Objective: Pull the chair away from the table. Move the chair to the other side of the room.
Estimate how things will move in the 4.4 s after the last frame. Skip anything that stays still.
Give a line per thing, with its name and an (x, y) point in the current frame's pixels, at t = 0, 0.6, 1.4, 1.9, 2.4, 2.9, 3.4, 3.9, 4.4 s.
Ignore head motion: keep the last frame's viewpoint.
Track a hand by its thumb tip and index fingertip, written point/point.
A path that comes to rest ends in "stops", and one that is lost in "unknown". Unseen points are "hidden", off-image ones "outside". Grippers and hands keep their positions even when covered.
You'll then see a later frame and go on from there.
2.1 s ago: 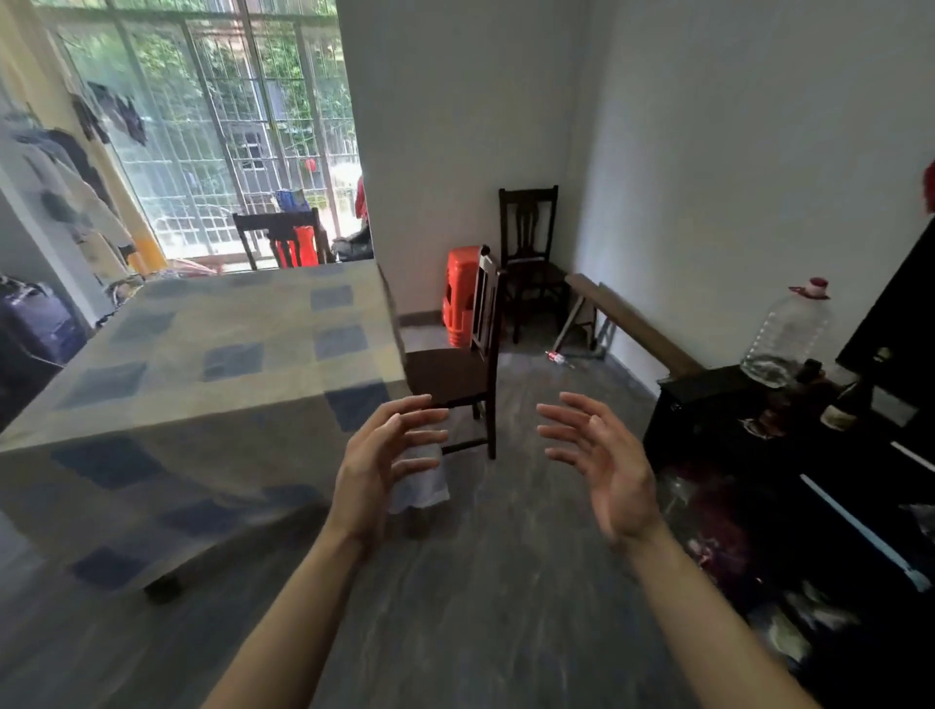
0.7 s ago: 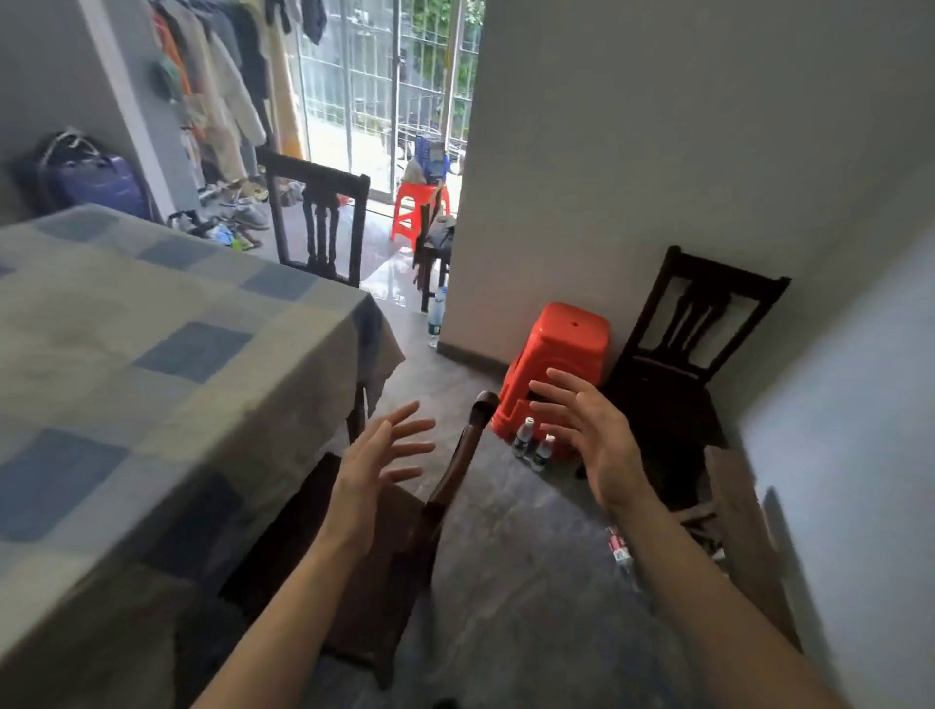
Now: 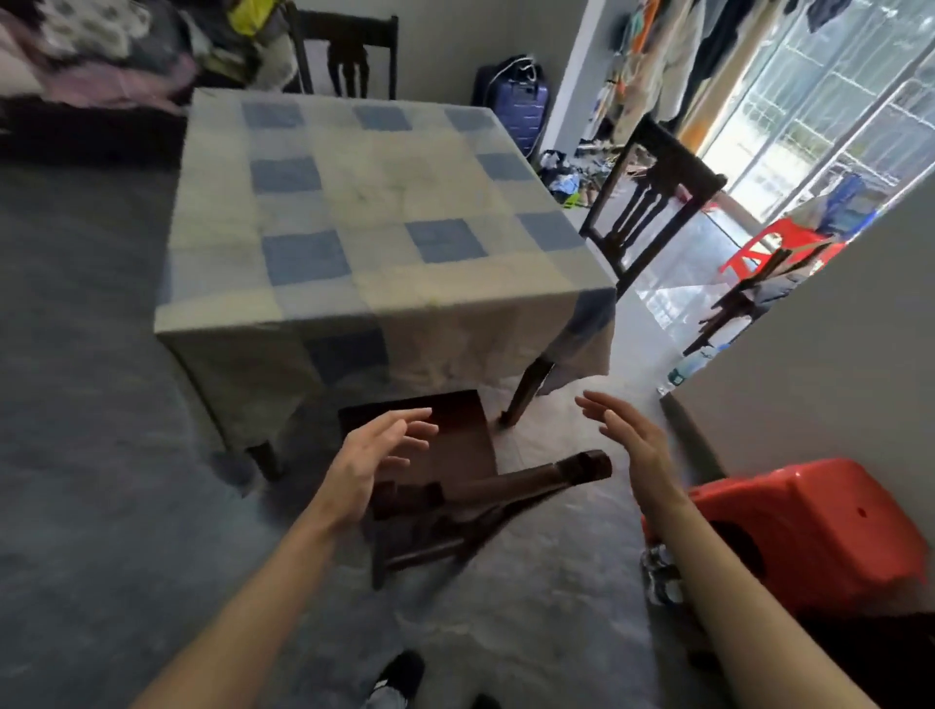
dark wooden chair: (438, 482) (437, 488) (222, 658) outside outside hidden hidden hidden hidden
left hand: (401, 419)/(429, 410) (398, 468)/(417, 482) outside unknown
right hand: (606, 408)/(584, 392) (580, 441)/(560, 454) (206, 472)/(197, 518) outside unknown

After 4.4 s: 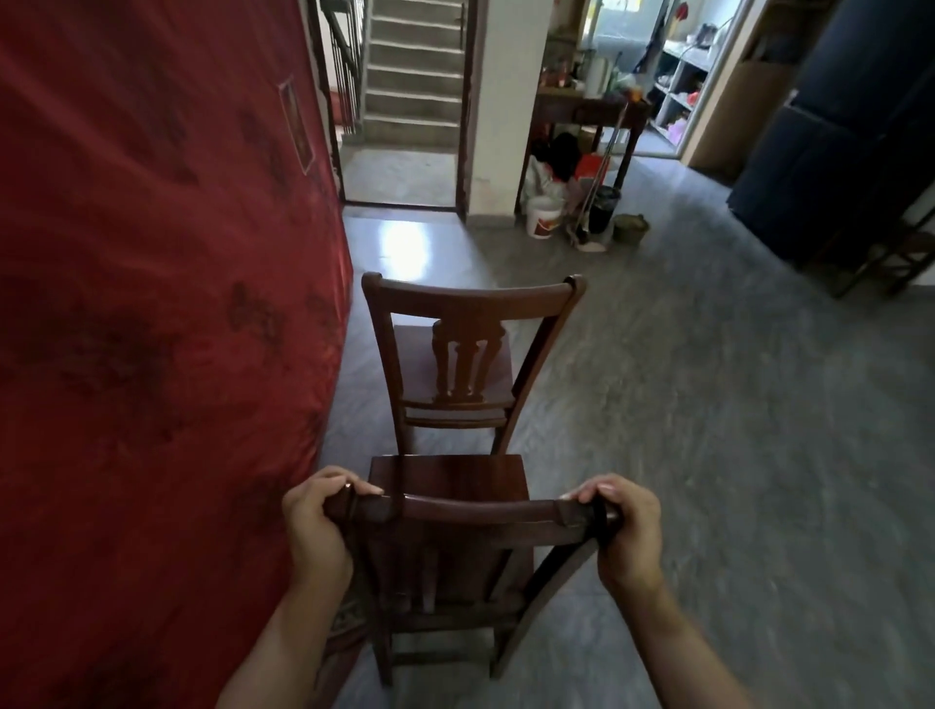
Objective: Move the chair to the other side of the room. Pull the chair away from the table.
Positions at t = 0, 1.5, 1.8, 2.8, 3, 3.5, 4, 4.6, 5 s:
dark wooden chair: (456, 563) outside stops
left hand: (345, 481)/(372, 489) (519, 411)/(569, 403) outside unknown
right hand: (597, 484)/(577, 503) (912, 534)/(836, 484) outside unknown

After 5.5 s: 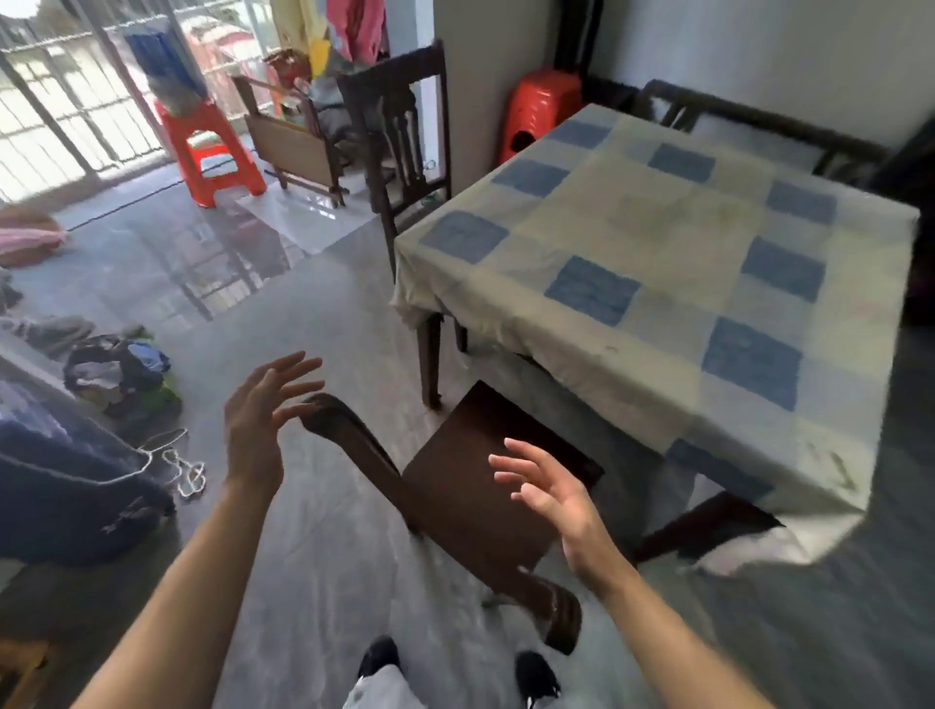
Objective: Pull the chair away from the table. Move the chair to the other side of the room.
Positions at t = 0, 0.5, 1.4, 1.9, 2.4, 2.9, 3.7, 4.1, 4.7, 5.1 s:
dark wooden chair: (467, 497) (472, 491) (534, 626) outside outside outside hidden hidden outside outside
left hand: (277, 368)/(302, 355) (336, 379)/(356, 401) (524, 414)/(529, 425) outside outside outside unknown
right hand: (521, 482)/(509, 442) (570, 568)/(536, 557) outside unknown

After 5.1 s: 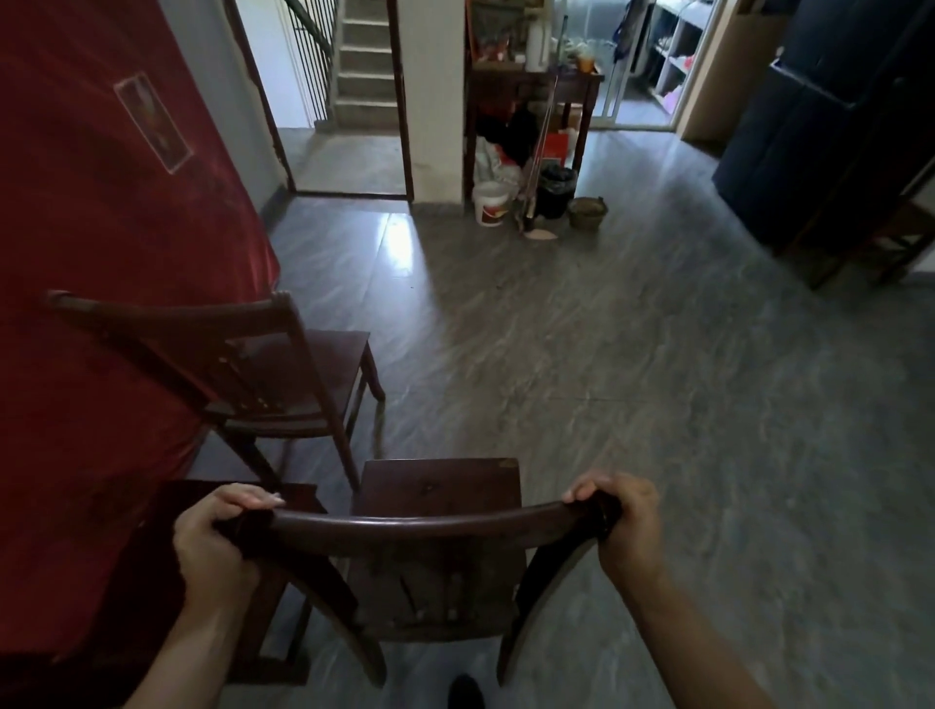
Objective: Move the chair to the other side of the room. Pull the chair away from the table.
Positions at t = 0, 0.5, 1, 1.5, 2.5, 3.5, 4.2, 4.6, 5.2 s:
dark wooden chair: (438, 563) (425, 608) (424, 631) (440, 618) stops
left hand: (238, 506)/(259, 506) (184, 637)/(212, 639) outside (218, 643)/(281, 568) unknown
right hand: (594, 479)/(577, 500) (590, 629)/(573, 659) (584, 705)/outside outside/(647, 641) unknown

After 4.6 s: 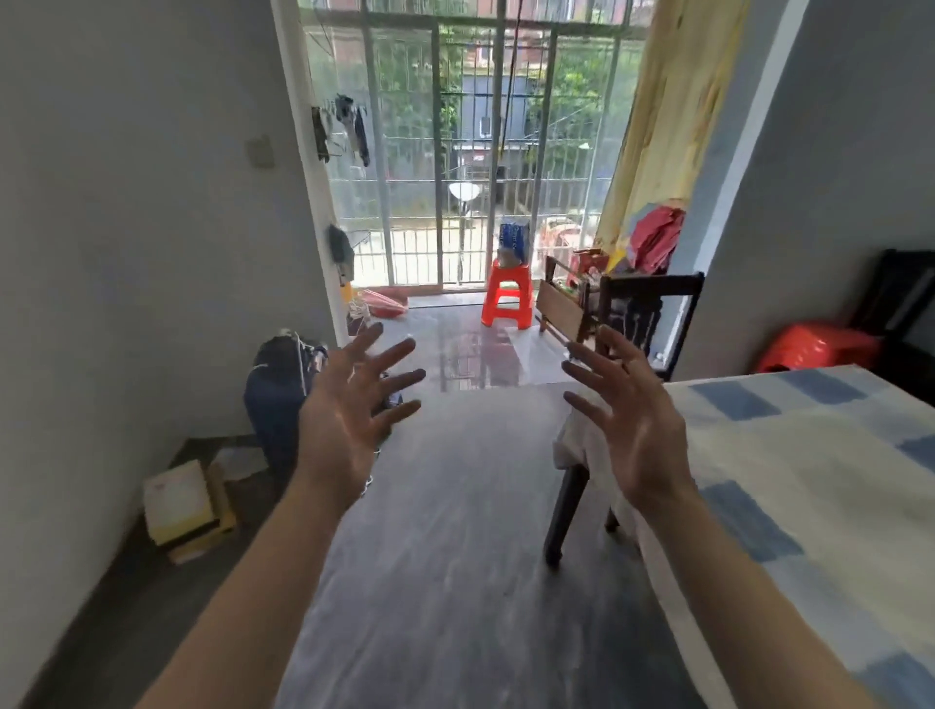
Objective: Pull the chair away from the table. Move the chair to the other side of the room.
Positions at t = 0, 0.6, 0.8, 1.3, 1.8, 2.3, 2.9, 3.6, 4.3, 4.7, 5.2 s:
dark wooden chair: (646, 329) (646, 329) (646, 329) (646, 329) (646, 329) (646, 329) (646, 329) (635, 322) (535, 304) (493, 326) (482, 411)
left hand: (345, 345)/(385, 326) (439, 208)/(456, 206) (460, 208)/(473, 210) (522, 199)/(535, 205) (594, 201)/(604, 205) (672, 231)/(679, 236) (711, 263)/(711, 269) (706, 268)/(700, 261) (597, 253)/(602, 253) (562, 263)/(566, 255) (592, 321)/(592, 313)
right hand: (631, 352)/(601, 327) (545, 216)/(537, 206) (543, 222)/(542, 216) (572, 215)/(579, 213) (618, 230)/(626, 229) (624, 251)/(635, 255) (621, 280)/(628, 285) (601, 265)/(602, 265) (502, 222)/(505, 224) (447, 231)/(453, 231) (409, 283)/(419, 286)

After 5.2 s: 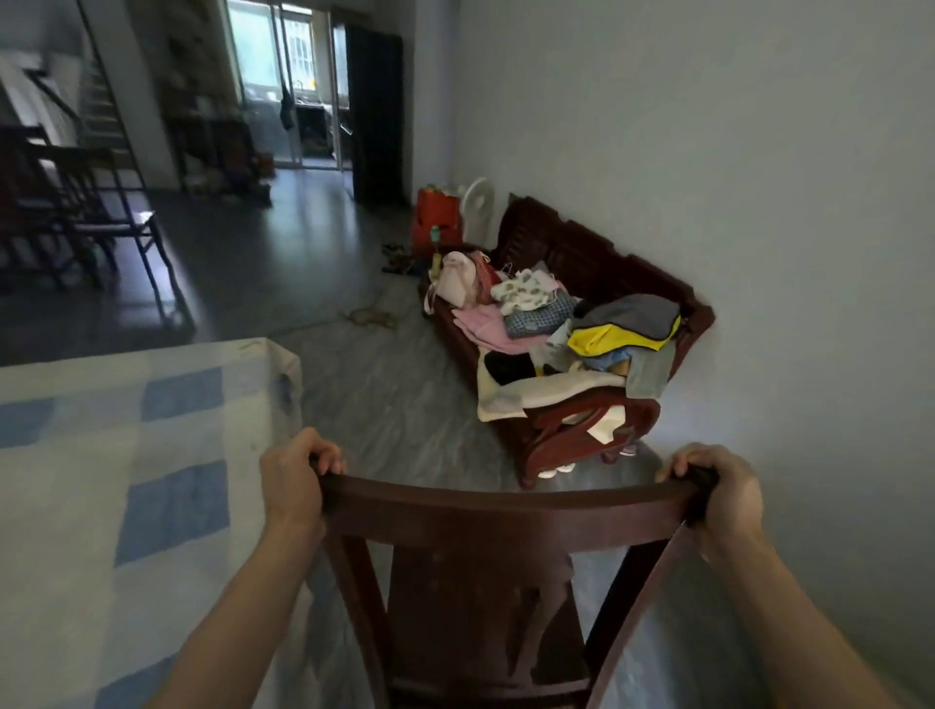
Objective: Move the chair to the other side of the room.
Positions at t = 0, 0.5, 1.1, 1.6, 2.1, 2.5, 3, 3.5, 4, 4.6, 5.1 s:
dark wooden chair: (489, 599) (422, 420) (373, 312) (326, 262) (280, 223) (255, 202) (231, 189) (206, 178) (176, 179) (134, 180) (130, 193)
left hand: (331, 449)/(321, 472) (329, 268)/(326, 279) (296, 186)/(296, 188) (260, 145)/(261, 148) (218, 117)/(218, 118) (193, 101)/(192, 102) (170, 96)/(172, 95) (143, 93)/(141, 91) (114, 94)/(114, 92) (72, 92)/(72, 96) (62, 105)/(63, 106)
right hand: (689, 457)/(679, 478) (516, 274)/(513, 278) (418, 182)/(416, 185) (360, 149)/(357, 150) (303, 121)/(302, 124) (274, 109)/(270, 108) (244, 102)/(242, 103) (212, 96)/(209, 97) (183, 100)/(181, 101) (143, 108)/(139, 106) (135, 117)/(131, 115)

